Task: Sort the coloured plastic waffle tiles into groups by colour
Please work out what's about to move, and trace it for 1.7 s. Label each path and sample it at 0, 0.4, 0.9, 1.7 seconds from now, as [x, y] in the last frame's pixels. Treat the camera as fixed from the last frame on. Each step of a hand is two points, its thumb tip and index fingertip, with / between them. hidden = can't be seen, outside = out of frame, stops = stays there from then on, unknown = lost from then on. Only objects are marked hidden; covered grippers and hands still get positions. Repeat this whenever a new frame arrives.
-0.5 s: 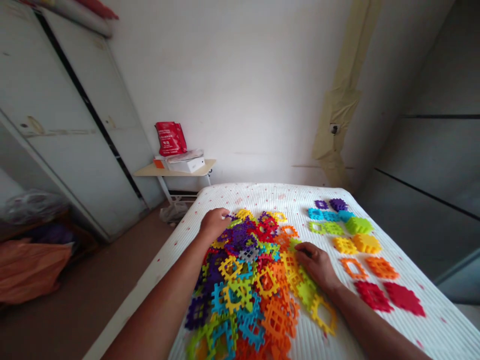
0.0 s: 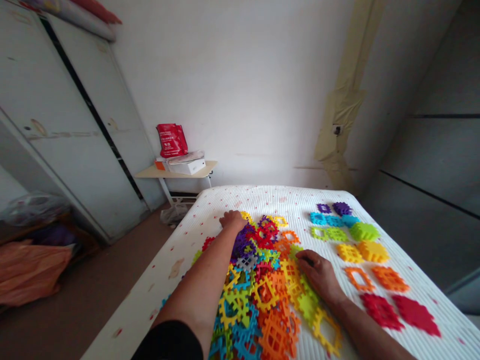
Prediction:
yellow lattice waffle tile: [245, 217] [245, 218] [250, 230] [274, 268]
right hand: [300, 260]/[296, 259] [301, 260]/[295, 260] [301, 260]/[296, 260] [282, 286]/[278, 258]

